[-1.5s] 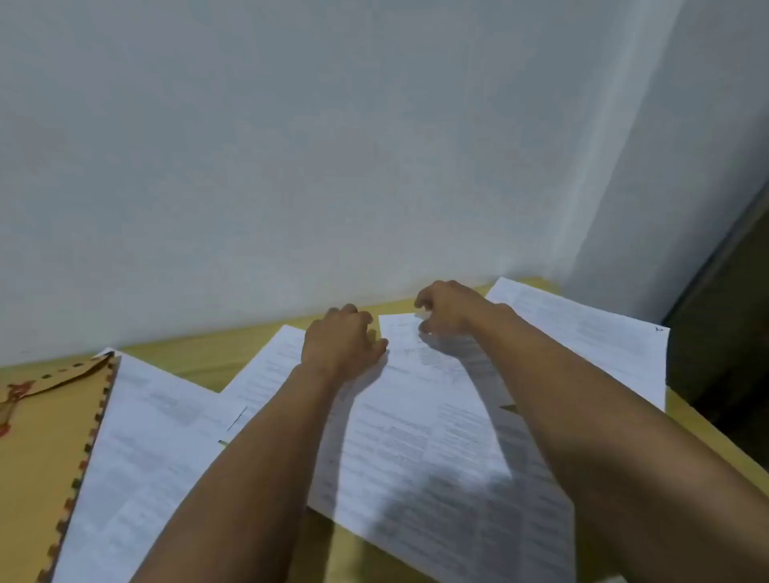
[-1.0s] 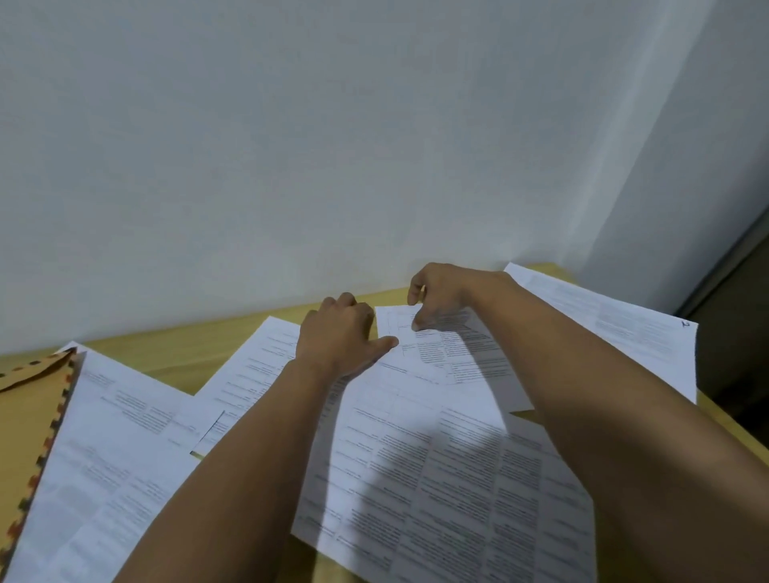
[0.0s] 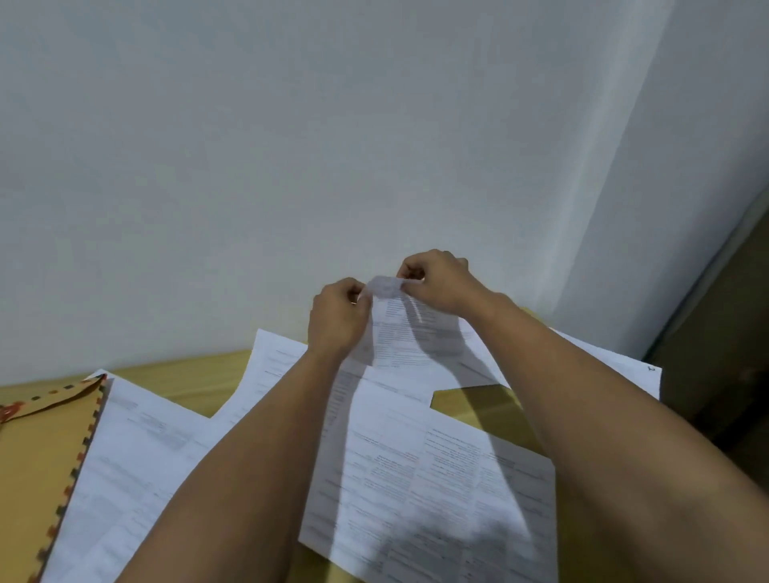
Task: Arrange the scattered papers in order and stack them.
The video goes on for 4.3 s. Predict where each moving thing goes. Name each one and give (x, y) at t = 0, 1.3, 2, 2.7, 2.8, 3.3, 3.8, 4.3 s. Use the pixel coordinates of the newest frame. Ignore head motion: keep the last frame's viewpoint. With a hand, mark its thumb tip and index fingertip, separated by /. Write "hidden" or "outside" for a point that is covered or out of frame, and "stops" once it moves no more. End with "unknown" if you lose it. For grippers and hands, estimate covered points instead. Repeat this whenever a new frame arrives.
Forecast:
printed paper sheet (page 1): (415, 340) (266, 514) (411, 440) (447, 402) (450, 392) (366, 389) (166, 536) (285, 567)
printed paper sheet (page 2): (610, 364) (610, 364) (610, 364) (602, 369) (620, 356) (608, 282) (430, 372) hidden
left hand: (366, 294)/(370, 299) (290, 345)/(304, 315) (427, 333)/(444, 329) (471, 315)/(488, 313) (477, 300)/(494, 297) (384, 198)/(439, 183) (157, 233)/(206, 219) (289, 391)/(291, 397)
right hand: (407, 283)/(401, 287) (358, 333)/(344, 348) (613, 343)/(601, 345) (668, 331)/(661, 332) (677, 295)/(668, 311) (587, 158)/(570, 159) (342, 226)/(317, 229) (366, 372)/(346, 376)

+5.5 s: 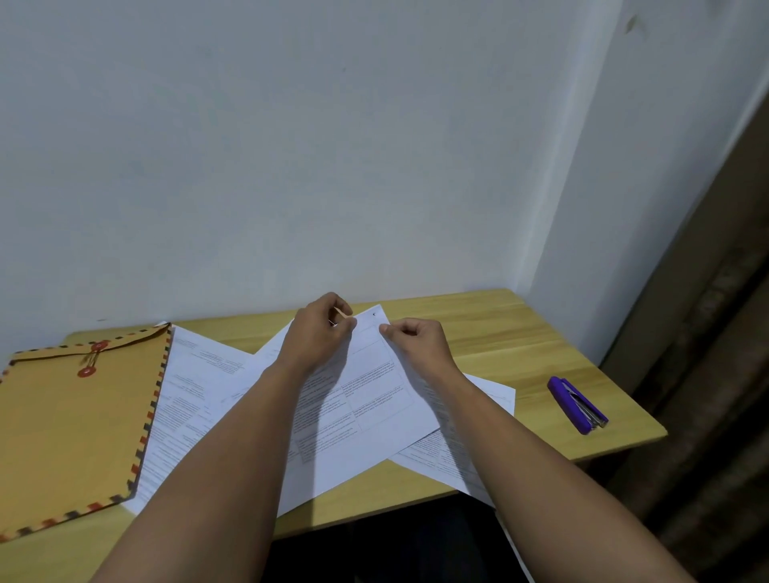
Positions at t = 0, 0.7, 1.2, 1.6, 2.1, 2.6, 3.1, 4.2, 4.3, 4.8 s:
printed paper sheet (page 1): (339, 409) (334, 409) (319, 405) (313, 408) (316, 400) (318, 405) (314, 404) (225, 375) (227, 399) (239, 406)
left hand: (352, 320)/(350, 318) (346, 311)/(347, 316) (322, 309)/(337, 300) (319, 308)/(333, 298) (318, 303)/(332, 294) (333, 318)/(351, 313) (320, 312)/(334, 311) (237, 284)/(248, 278) (240, 304)/(254, 299) (240, 328)/(257, 322)
right hand: (383, 329)/(385, 340) (389, 331)/(378, 317) (390, 336)/(378, 309) (387, 335)/(375, 306) (385, 328)/(376, 302) (380, 303)/(374, 308) (375, 324)/(368, 321) (314, 335)/(301, 318) (315, 349)/(306, 337) (333, 347)/(350, 331)

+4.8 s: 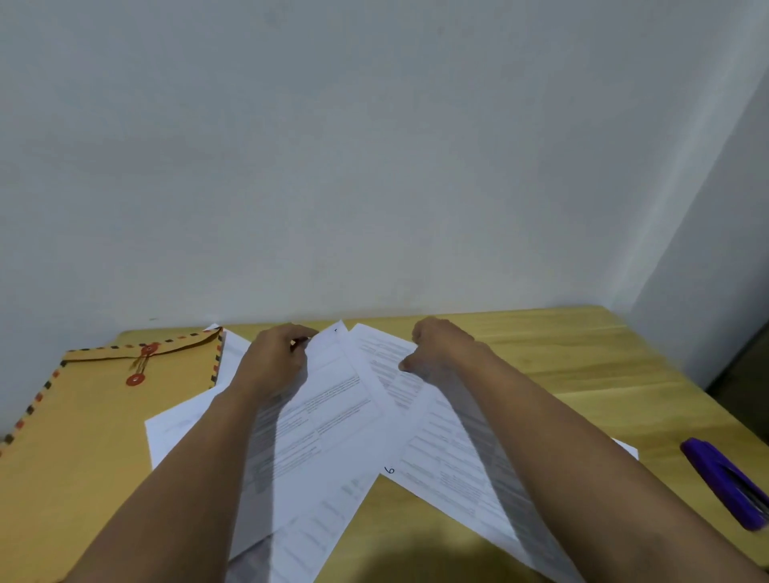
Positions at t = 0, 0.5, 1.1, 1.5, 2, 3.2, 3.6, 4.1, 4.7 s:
printed paper sheet (page 1): (294, 435) (292, 435) (291, 408) (315, 400) (354, 435) (331, 421) (331, 419) (362, 416) (413, 452)
printed paper sheet (page 3): (390, 367) (391, 360) (459, 254) (496, 292) (444, 495) (444, 415) (450, 398) (515, 362) hidden
left hand: (298, 343)/(317, 336) (295, 342)/(316, 335) (294, 300)/(314, 290) (328, 274)/(342, 266) (373, 320)/(384, 313) (336, 324)/(354, 320) (335, 321)/(354, 317) (373, 300)/(387, 291) (424, 332)/(444, 325)
right hand: (400, 370)/(418, 350) (414, 349)/(417, 338) (505, 240)/(506, 255) (551, 313)/(548, 288) (531, 371)/(549, 338) (424, 361)/(456, 348) (434, 350)/(451, 342) (482, 289)/(473, 293) (501, 342)/(479, 343)

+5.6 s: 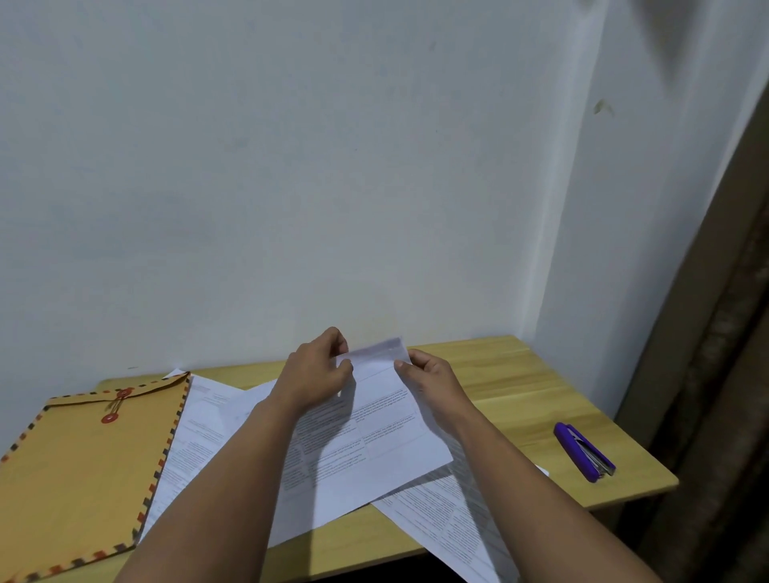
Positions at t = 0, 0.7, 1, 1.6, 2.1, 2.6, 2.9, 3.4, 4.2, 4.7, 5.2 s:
printed paper sheet (page 1): (342, 439) (334, 443) (333, 443) (331, 452) (327, 449) (329, 449) (332, 449) (330, 450) (321, 442) (305, 415) (246, 376)
left hand: (344, 365)/(343, 360) (335, 360)/(350, 348) (333, 361)/(354, 351) (339, 361)/(354, 356) (333, 358)/(349, 344) (335, 367)/(360, 340) (342, 358)/(352, 354) (345, 356)/(353, 349) (335, 347)/(344, 346) (300, 342)/(315, 341) (221, 302)/(240, 299)
right hand: (398, 367)/(386, 363) (399, 383)/(385, 353) (398, 381)/(387, 350) (390, 373)/(383, 340) (386, 375)/(382, 337) (388, 371)/(386, 337) (389, 375)/(384, 341) (385, 374)/(377, 355) (382, 374)/(377, 343) (378, 365)/(369, 337) (329, 339)/(317, 315)

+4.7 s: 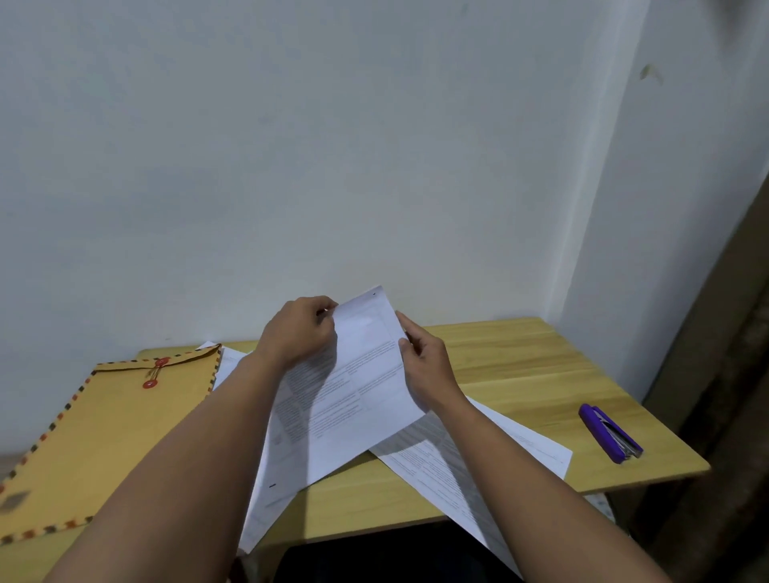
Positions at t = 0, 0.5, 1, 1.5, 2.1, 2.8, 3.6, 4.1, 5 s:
printed paper sheet (page 1): (330, 387) (275, 347) (159, 427) (160, 455) (170, 456) (287, 408) (349, 384) (359, 380) (370, 343)
printed paper sheet (page 4): (240, 372) (240, 372) (240, 372) (218, 356) (244, 323) (411, 403) (441, 393) (442, 385) (472, 282)
left hand: (326, 316)/(340, 315) (251, 275)/(268, 273) (150, 343)/(168, 342) (144, 388)/(165, 383) (158, 389)/(178, 384) (271, 323)/(287, 319) (341, 319)/(359, 319) (357, 321)/(374, 322) (347, 265)/(364, 265)
right hand: (402, 341)/(394, 313) (354, 314)/(342, 291) (280, 343)/(274, 333) (262, 386)/(288, 367) (329, 305)/(322, 310) (475, 370)/(470, 379) (461, 352)/(468, 347) (441, 361)/(473, 351) (465, 252)/(463, 271)

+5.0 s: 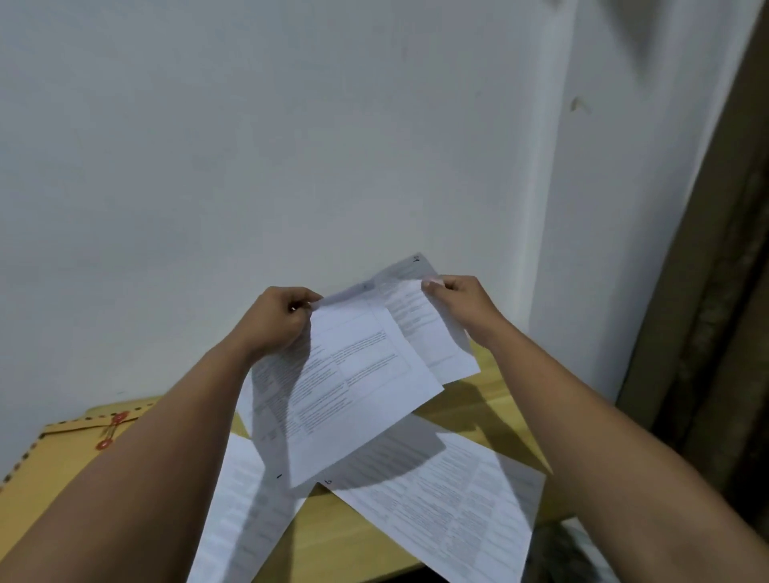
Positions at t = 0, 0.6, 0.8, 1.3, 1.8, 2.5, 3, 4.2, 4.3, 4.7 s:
printed paper sheet (page 1): (334, 385) (319, 434) (318, 451) (317, 469) (319, 472) (314, 470) (307, 468) (297, 447) (287, 442) (148, 429)
left hand: (304, 306)/(323, 304) (296, 347)/(318, 346) (297, 378)/(320, 380) (306, 394)/(309, 401) (309, 394)/(311, 401) (303, 387)/(320, 380) (291, 388)/(315, 372) (285, 368)/(298, 354) (271, 367)/(291, 352) (110, 346)/(120, 351)
right hand: (423, 283)/(424, 301) (377, 333)/(363, 336) (369, 367)/(358, 369) (369, 389)/(355, 393) (370, 389)/(353, 398) (373, 393)/(370, 361) (374, 398)/(364, 364) (379, 393)/(365, 363) (372, 390)/(358, 360) (274, 368)/(258, 361)

